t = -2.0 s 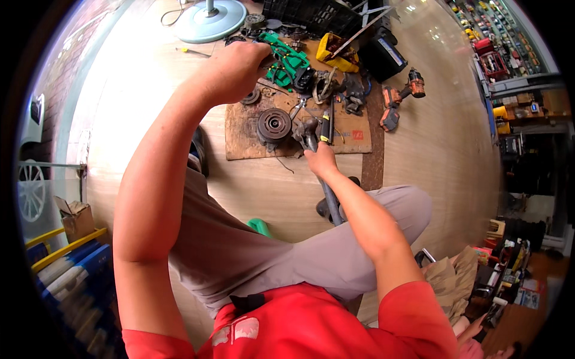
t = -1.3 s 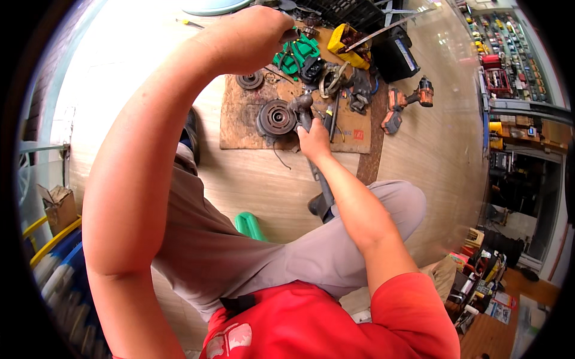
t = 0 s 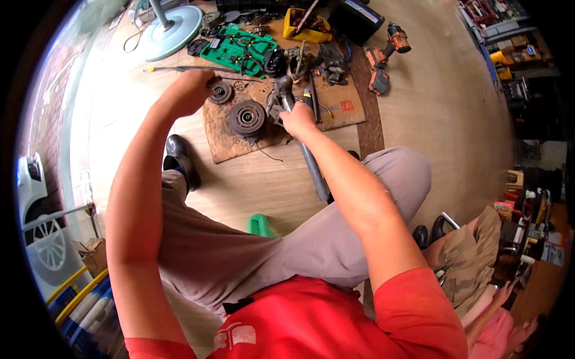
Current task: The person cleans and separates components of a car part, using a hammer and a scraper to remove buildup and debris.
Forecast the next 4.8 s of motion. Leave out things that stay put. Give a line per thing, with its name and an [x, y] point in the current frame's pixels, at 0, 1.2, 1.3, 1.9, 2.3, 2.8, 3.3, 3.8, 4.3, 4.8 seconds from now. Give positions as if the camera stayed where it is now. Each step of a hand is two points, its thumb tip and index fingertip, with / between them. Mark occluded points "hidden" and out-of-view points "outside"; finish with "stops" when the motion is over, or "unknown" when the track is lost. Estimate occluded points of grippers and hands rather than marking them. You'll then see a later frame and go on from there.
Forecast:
ball-peen hammer with long gray handle: [298, 130] [334, 150] [330, 150] [295, 147] [287, 135] [286, 137] [286, 136] [267, 127] [268, 132] [274, 131]
small thin metal scraper: [214, 81] hidden hidden [240, 125] [240, 117] [241, 119] [242, 128] stops
left hand: [212, 91]/[208, 84] [287, 166]/[283, 165] [282, 167]/[280, 168] [243, 122]/[240, 125] [241, 116]/[237, 117] [245, 118]/[238, 119] [246, 125]/[241, 128] stops
right hand: [284, 113]/[293, 112] [327, 125]/[329, 131] [321, 126]/[324, 132] [280, 128]/[290, 131] [271, 120]/[282, 120] [270, 122]/[282, 122] [269, 122]/[282, 121] [251, 114]/[261, 115] [249, 120]/[261, 116] [256, 116]/[264, 115]

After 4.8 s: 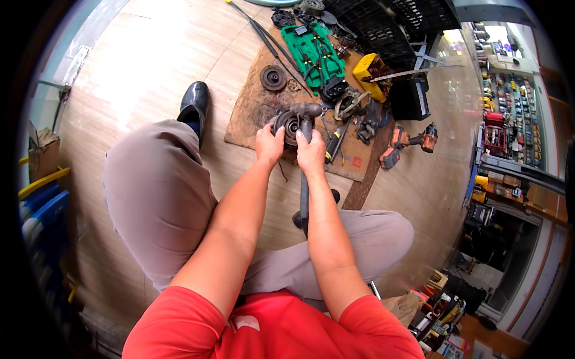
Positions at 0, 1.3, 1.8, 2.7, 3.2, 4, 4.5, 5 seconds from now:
ball-peen hammer with long gray handle: [305, 154] [308, 154] [306, 151] [302, 156] [302, 180] [313, 177] [313, 166] [313, 161]
right hand: [300, 132]/[305, 134] [301, 133]/[309, 136] [300, 132]/[306, 134] [293, 139]/[298, 141] [293, 167]/[300, 169] [307, 157]/[312, 160] [308, 146]/[315, 150] [310, 139]/[315, 143]

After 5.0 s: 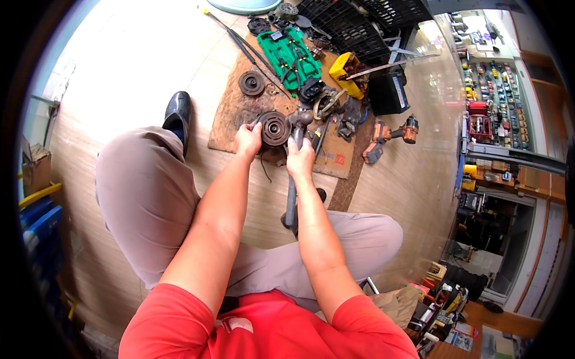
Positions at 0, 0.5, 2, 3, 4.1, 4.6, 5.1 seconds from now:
right hand: [291, 139]/[297, 142] [289, 135]/[293, 140] [276, 135]/[279, 140] [297, 146]/[299, 151] [293, 134]/[297, 138] [284, 130]/[291, 134] [281, 131]/[286, 133]

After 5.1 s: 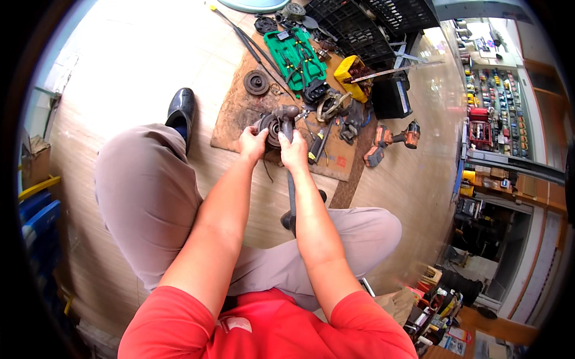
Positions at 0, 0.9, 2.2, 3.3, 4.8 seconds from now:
ball-peen hammer with long gray handle: [288, 156] [295, 159] [287, 173] [256, 168] [249, 144]
left hand: [267, 129]/[258, 129] [260, 127]/[257, 132] [263, 124]/[260, 129] [261, 141]/[264, 151] [264, 142]/[260, 140]
right hand: [285, 131]/[290, 134] [286, 137]/[288, 144] [280, 155]/[284, 160] [254, 176]/[262, 166] [232, 184]/[238, 184]

